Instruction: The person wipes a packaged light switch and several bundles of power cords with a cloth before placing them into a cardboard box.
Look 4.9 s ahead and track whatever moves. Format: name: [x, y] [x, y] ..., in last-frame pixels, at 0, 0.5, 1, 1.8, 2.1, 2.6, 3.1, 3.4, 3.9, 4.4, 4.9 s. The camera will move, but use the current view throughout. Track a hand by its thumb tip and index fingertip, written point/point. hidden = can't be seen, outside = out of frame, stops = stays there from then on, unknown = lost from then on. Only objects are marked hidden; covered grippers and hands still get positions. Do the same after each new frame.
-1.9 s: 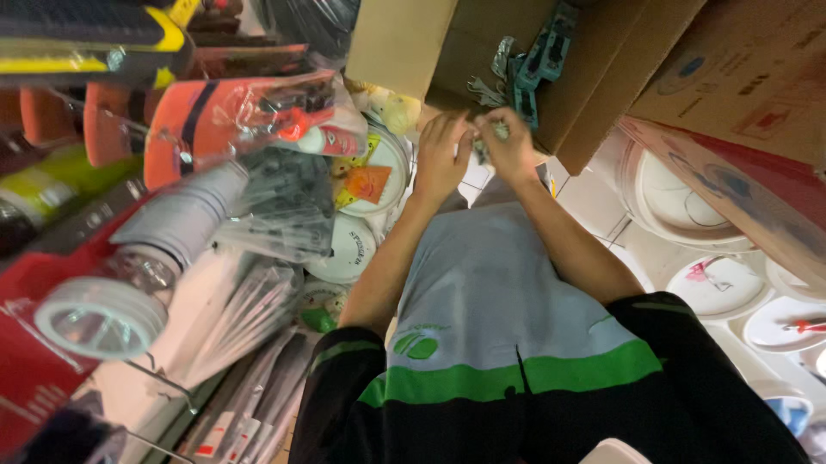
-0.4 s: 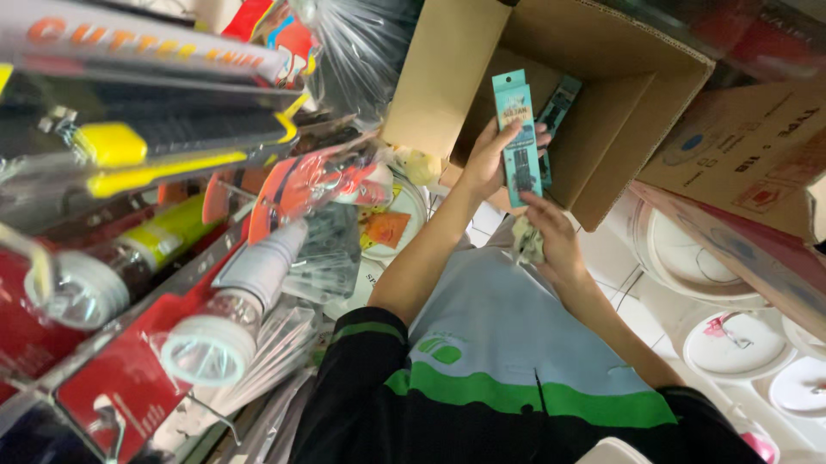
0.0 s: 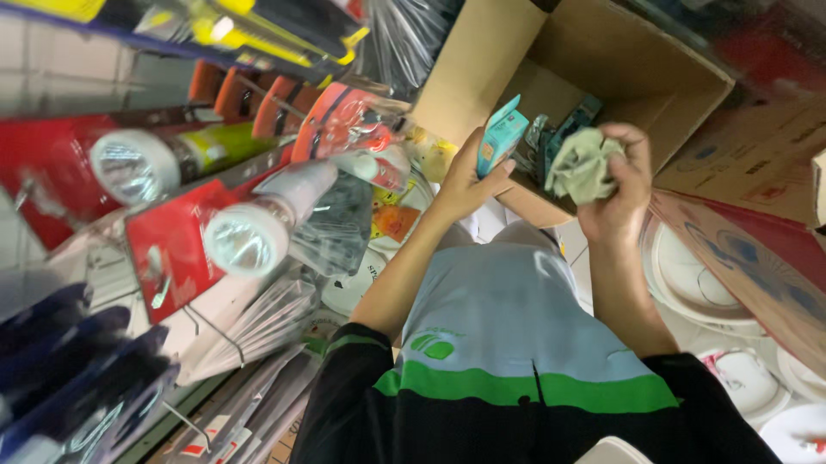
pale green cloth: [581, 165] [522, 185] [569, 143] [494, 209] [535, 176] [458, 239] [466, 295] [402, 316] [331, 341] [302, 327] [230, 272]
teal retail package: [499, 138] [500, 156] [488, 175] [481, 173] [470, 182] [439, 181] [394, 244] [377, 277] [310, 296] [289, 282] [221, 230]
left hand: [510, 166]/[504, 127] [509, 189]/[495, 138] [490, 206]/[488, 167] [500, 205]/[483, 166] [463, 191]/[459, 164] [394, 192]/[416, 167] [361, 272]/[369, 247] [342, 322]/[334, 286] [272, 369]/[207, 381] [243, 347]/[179, 349] [198, 285]/[134, 297]
right hand: [612, 162]/[613, 138] [506, 168]/[501, 156] [585, 113]/[567, 106] [492, 200]/[493, 185] [524, 166]/[527, 149] [457, 256]/[445, 255] [453, 295]/[448, 288] [396, 329]/[356, 280] [325, 347]/[268, 314] [299, 335]/[241, 299] [237, 274]/[167, 255]

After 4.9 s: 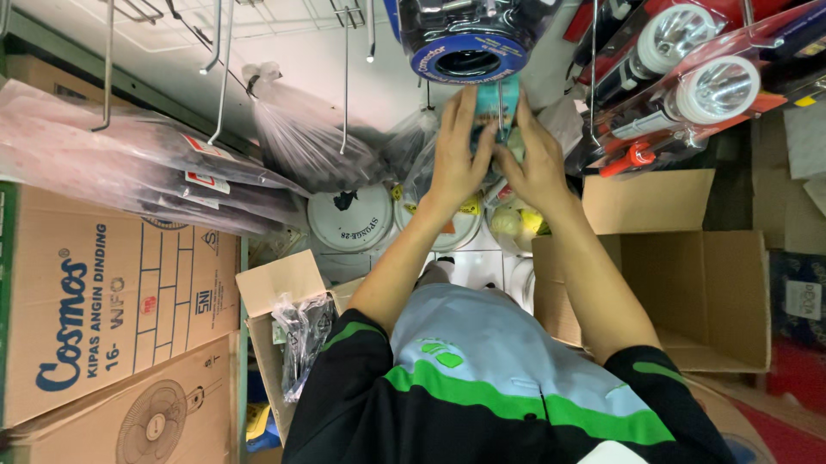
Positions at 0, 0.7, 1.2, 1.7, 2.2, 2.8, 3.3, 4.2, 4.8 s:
pale green cloth: [515, 144] [571, 253] [629, 285] [670, 323] [599, 333] [618, 321] [731, 355] [720, 316] [733, 340]
teal retail package: [496, 113] [471, 113] stops
teal retail package: [614, 316] [614, 316] [614, 316] [614, 316] [614, 333] [619, 318] [625, 287] [596, 291] [570, 302]
left hand: [491, 126]/[473, 81] [540, 243]/[549, 219] [622, 284]/[641, 269] [672, 317]/[692, 307] [625, 319]/[633, 313] [662, 306]/[654, 302] [694, 299]/[702, 281] [647, 331]/[682, 295] [641, 338]/[655, 300]
right hand: [499, 150]/[526, 88] [571, 232]/[570, 226] [638, 274]/[641, 268] [675, 319]/[682, 315] [620, 316]/[627, 315] [627, 320]/[649, 313] [754, 354]/[759, 345] [696, 320]/[700, 311] [718, 333]/[727, 326]

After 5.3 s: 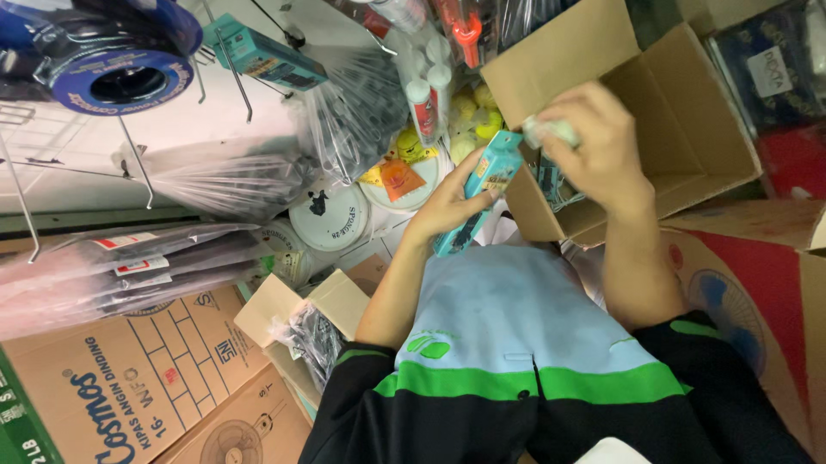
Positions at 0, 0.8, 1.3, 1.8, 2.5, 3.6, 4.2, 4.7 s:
pale green cloth: [551, 133] [491, 187] [506, 138] [534, 159] [555, 163] [505, 148] [522, 234] [500, 246]
teal retail package: [480, 192] [461, 171] [483, 176] [474, 188] [471, 185] [501, 187] [469, 173] [466, 191]
left hand: [495, 196]/[496, 147] [436, 132]/[460, 132] [457, 135]/[489, 139] [446, 129]/[472, 135] [480, 161]/[465, 134] [487, 142]/[491, 122] [443, 134]/[453, 125] [431, 141]/[457, 132]
right hand: [534, 135]/[537, 121] [478, 191]/[478, 181] [492, 139]/[495, 127] [517, 165]/[520, 153] [540, 153]/[536, 129] [504, 150]/[502, 134] [519, 232]/[515, 225] [485, 263]/[457, 232]

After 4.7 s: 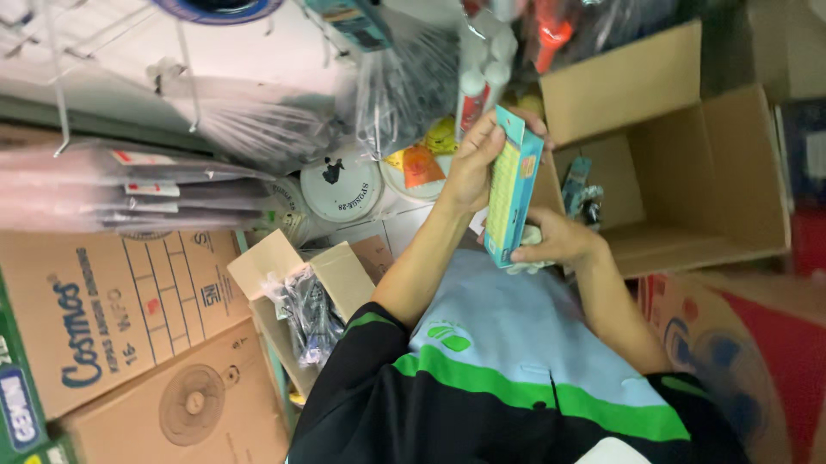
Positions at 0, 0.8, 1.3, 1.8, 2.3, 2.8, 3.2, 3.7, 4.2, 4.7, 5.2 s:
pale green cloth: [529, 249] [410, 195] [393, 165] [377, 96] [474, 145] [605, 176] [613, 177] [623, 179] [616, 177] [618, 179] [609, 175]
teal retail package: [512, 187] [325, 132] [310, 102] [306, 37] [378, 61] stops
teal retail package: [574, 183] [574, 183] [574, 183] [574, 183] [574, 183] [574, 183] [574, 183] [575, 192] [576, 200] [588, 200] [645, 192]
left hand: [499, 128]/[525, 125] [336, 132]/[278, 86] [316, 101]/[261, 51] [334, 78]/[269, 44] [484, 152]/[477, 131] [606, 182]/[625, 161] [611, 183]/[633, 162] [616, 183]/[641, 161] [610, 181]/[631, 162] [610, 183]/[632, 163] [623, 160]/[623, 165]
right hand: [511, 261]/[488, 225] [383, 207]/[384, 152] [369, 174]/[372, 121] [372, 105]/[363, 53] [498, 163]/[491, 125] [620, 187]/[625, 182] [598, 174]/[606, 171] [584, 186]/[587, 188] [577, 199]/[577, 201] [587, 197]/[594, 200] [659, 195]/[691, 197]

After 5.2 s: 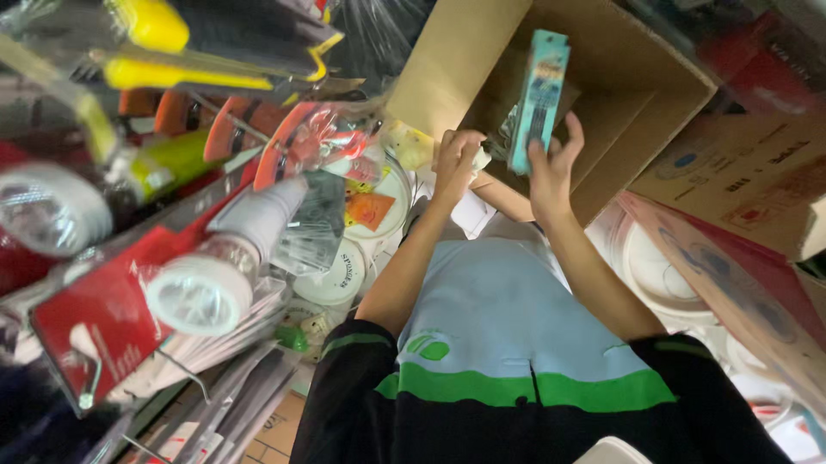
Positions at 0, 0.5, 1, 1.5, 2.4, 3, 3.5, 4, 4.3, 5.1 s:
pale green cloth: [478, 159] [482, 175] [487, 197] [495, 226] [447, 345] [454, 356] [414, 334] [437, 294] [405, 324] [408, 292]
teal retail package: [539, 103] [455, 152] [467, 169] [415, 186] [446, 189] [441, 203] [439, 215] [435, 220] [438, 227] [443, 229]
left hand: [478, 139]/[484, 137] [436, 198]/[439, 181] [444, 287]/[443, 258] [367, 354]/[352, 297] [432, 367]/[416, 341] [432, 325]/[421, 304] [444, 328]/[418, 284] [427, 322]/[413, 287] [429, 329]/[410, 293] [439, 322]/[422, 282]
right hand: [535, 147]/[567, 121] [483, 242]/[471, 219] [463, 237]/[447, 217] [524, 204]/[486, 193] [421, 353]/[417, 341] [462, 362]/[448, 335] [406, 335]/[387, 324] [442, 299]/[422, 294] [408, 325]/[397, 317] [404, 304]/[388, 287]

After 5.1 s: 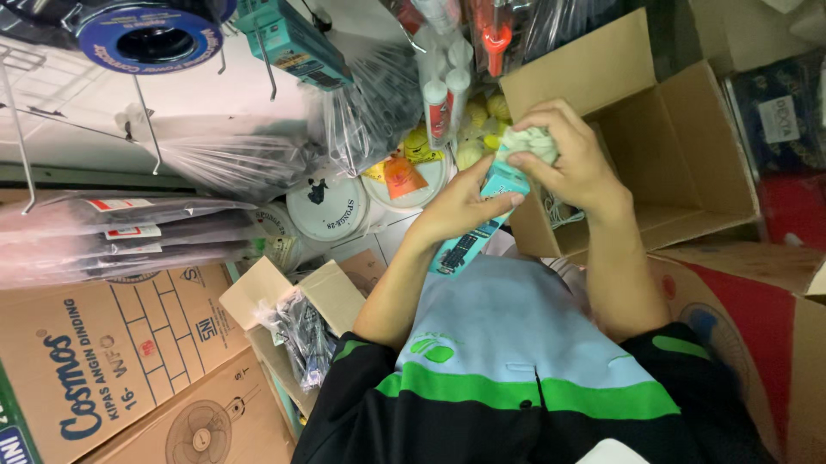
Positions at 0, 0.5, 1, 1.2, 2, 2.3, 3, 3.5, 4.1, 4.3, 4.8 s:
pale green cloth: [529, 144] [535, 155] [575, 135] [528, 148] [530, 180] [560, 164] [557, 162] [513, 206] [494, 217] [463, 217] [375, 193]
teal retail package: [480, 217] [484, 211] [491, 204] [488, 208] [496, 171] [493, 155] [471, 137] [474, 163] [442, 176] [423, 156] [308, 191]
left hand: [519, 202]/[519, 168] [518, 196]/[517, 163] [521, 197]/[519, 161] [525, 197]/[521, 161] [509, 148]/[479, 117] [516, 166]/[480, 129] [496, 153]/[456, 118] [452, 138]/[470, 125] [441, 159]/[426, 131] [445, 162]/[401, 137] [313, 175]/[257, 140]
right hand: [512, 159]/[520, 127] [522, 170]/[534, 138] [555, 144]/[582, 113] [507, 157]/[517, 130] [501, 191]/[527, 149] [544, 163]/[570, 130] [551, 159]/[553, 147] [499, 206]/[495, 195] [475, 246]/[489, 176] [441, 228]/[442, 181] [359, 212]/[351, 141]

